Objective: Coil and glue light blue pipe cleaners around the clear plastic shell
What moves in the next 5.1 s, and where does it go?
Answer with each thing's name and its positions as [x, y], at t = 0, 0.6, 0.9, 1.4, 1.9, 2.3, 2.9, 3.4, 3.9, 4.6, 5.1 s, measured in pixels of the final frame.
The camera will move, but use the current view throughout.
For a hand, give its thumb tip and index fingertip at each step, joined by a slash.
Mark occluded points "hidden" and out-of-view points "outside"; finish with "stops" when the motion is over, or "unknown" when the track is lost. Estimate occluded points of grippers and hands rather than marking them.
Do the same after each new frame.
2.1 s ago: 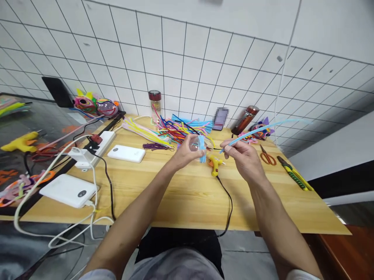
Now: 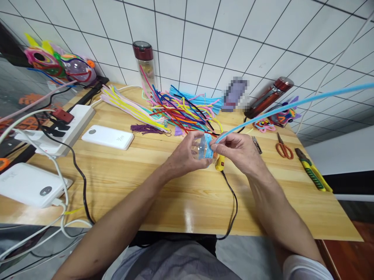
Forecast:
light blue pipe cleaner: [291, 104] [296, 121] [287, 110] [257, 112] [250, 113] [251, 109] [213, 124] [204, 124] stops
left hand: [214, 161]/[205, 137] [214, 162]/[205, 138] [215, 162]/[204, 137] [214, 161]/[203, 137] [215, 162]/[204, 138] [216, 163]/[204, 139] [217, 161]/[203, 135] [213, 157]/[199, 132] stops
right hand: [207, 145]/[212, 148] [206, 147]/[212, 148] [207, 146]/[215, 148] [208, 144]/[215, 145] [206, 145]/[215, 148] [206, 144]/[216, 147] [206, 142]/[218, 136] [207, 147]/[203, 139] stops

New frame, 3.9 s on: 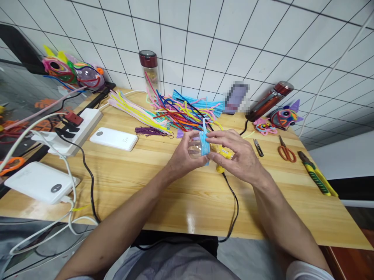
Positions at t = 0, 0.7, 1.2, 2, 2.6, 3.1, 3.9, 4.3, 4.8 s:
light blue pipe cleaner: [205, 127] [204, 126] [204, 126] [205, 127] [216, 126] [228, 123] [240, 114] [221, 114] [204, 124]
right hand: [207, 153]/[203, 143] [209, 149]/[203, 143] [210, 149]/[202, 143] [208, 150]/[205, 146] [208, 145]/[210, 142] [208, 148]/[213, 144] [206, 148]/[213, 146] [207, 149]/[209, 145] [210, 151]/[204, 135]

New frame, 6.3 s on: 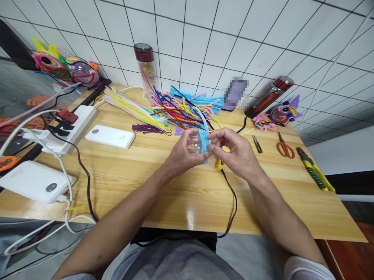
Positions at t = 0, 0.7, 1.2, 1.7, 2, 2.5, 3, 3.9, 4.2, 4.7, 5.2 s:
clear plastic shell with blue band: [200, 144] [200, 144] [197, 142] [194, 136] [190, 131] [179, 130] [189, 139] [193, 143] stops
light blue pipe cleaner: [204, 121] [203, 120] [199, 118] [189, 98] [188, 97] outside [193, 95] [194, 96] [178, 96] [189, 98] [186, 99]
yellow hot glue gun: [221, 159] [221, 159] [221, 159] [226, 151] hidden hidden [283, 176] [261, 172] [257, 170] [249, 166] [246, 165]
left hand: [213, 156]/[199, 133] [211, 156]/[199, 133] [206, 151]/[194, 129] [202, 150]/[189, 119] [190, 148]/[183, 112] [194, 156]/[167, 109] [197, 163]/[183, 121] [199, 166]/[187, 124] stops
right hand: [208, 145]/[207, 140] [211, 147]/[205, 143] [224, 149]/[228, 152] [221, 152]/[230, 155] [287, 155]/[279, 147] [259, 169]/[235, 157] [244, 172]/[224, 165] [243, 175]/[225, 171] [242, 175]/[226, 174] [240, 174]/[232, 179] [238, 173]/[231, 177]

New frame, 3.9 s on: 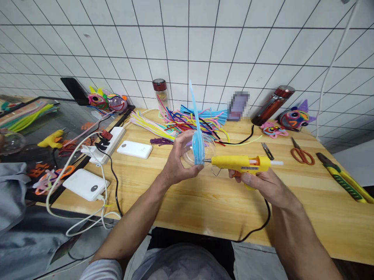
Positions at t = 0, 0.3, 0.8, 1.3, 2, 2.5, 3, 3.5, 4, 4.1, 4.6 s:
light blue pipe cleaner: [196, 114] [184, 115] [193, 116] [190, 117] [196, 116] [203, 119] [195, 120] [206, 129] [203, 125] [204, 124] [207, 125]
yellow hot glue gun: [241, 165] [240, 165] [239, 164] [240, 164] [241, 163] [258, 145] [240, 162] [237, 180] stops
left hand: [204, 169]/[192, 135] [204, 171]/[194, 136] [203, 170]/[194, 136] [203, 170]/[194, 136] [204, 171]/[197, 138] [206, 170]/[197, 138] [202, 160]/[193, 136] [208, 166]/[200, 141] stops
right hand: [240, 174]/[228, 174] [238, 175]/[229, 176] [238, 174]/[235, 181] [237, 174]/[235, 180] [238, 172]/[232, 175] [258, 149]/[244, 153] [236, 161]/[238, 164] [210, 151]/[211, 143] [196, 147]/[204, 144] [197, 146]/[204, 145] [197, 146]/[207, 146]

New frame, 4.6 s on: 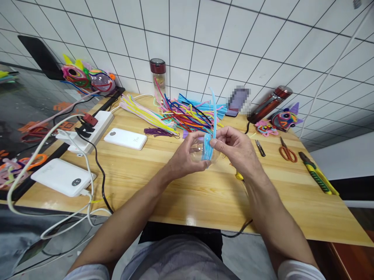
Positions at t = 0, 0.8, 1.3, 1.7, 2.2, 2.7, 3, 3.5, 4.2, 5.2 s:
light blue pipe cleaner: [215, 117] [211, 122] [211, 127] [211, 132] stops
left hand: [212, 164]/[206, 136] [214, 166]/[207, 137] [213, 167]/[207, 137] [213, 167]/[209, 139] [215, 168]/[209, 141] stops
right hand: [205, 139]/[212, 140] [207, 138]/[214, 141] [209, 138]/[209, 137] [206, 138]/[210, 140] [211, 146]/[209, 140] [211, 146]/[209, 141] [210, 145]/[208, 142] [208, 142]/[214, 143] [221, 135]/[221, 139] [216, 152]/[207, 146]

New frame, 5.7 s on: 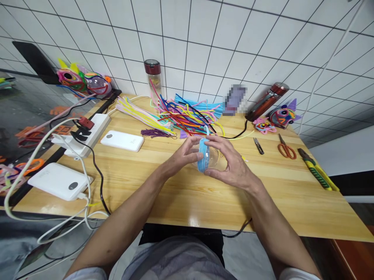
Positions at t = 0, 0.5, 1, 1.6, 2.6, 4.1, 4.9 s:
clear plastic shell with blue band: [206, 155] [204, 149] [208, 140] [209, 141] [210, 143] stops
light blue pipe cleaner: [207, 131] [203, 128] [209, 119] [213, 125] [213, 125] [216, 126] [218, 127]
left hand: [203, 154]/[204, 141] [201, 148]/[201, 135] [212, 134]/[211, 127] [212, 148]/[214, 131] [212, 151]/[217, 134] [213, 152]/[216, 135] [215, 152]/[217, 136]
right hand: [202, 171]/[201, 143] [200, 163]/[201, 137] [204, 151]/[206, 132] [219, 136]/[217, 132] [213, 137]/[212, 133] [216, 134]/[222, 136] [209, 140]/[215, 137]

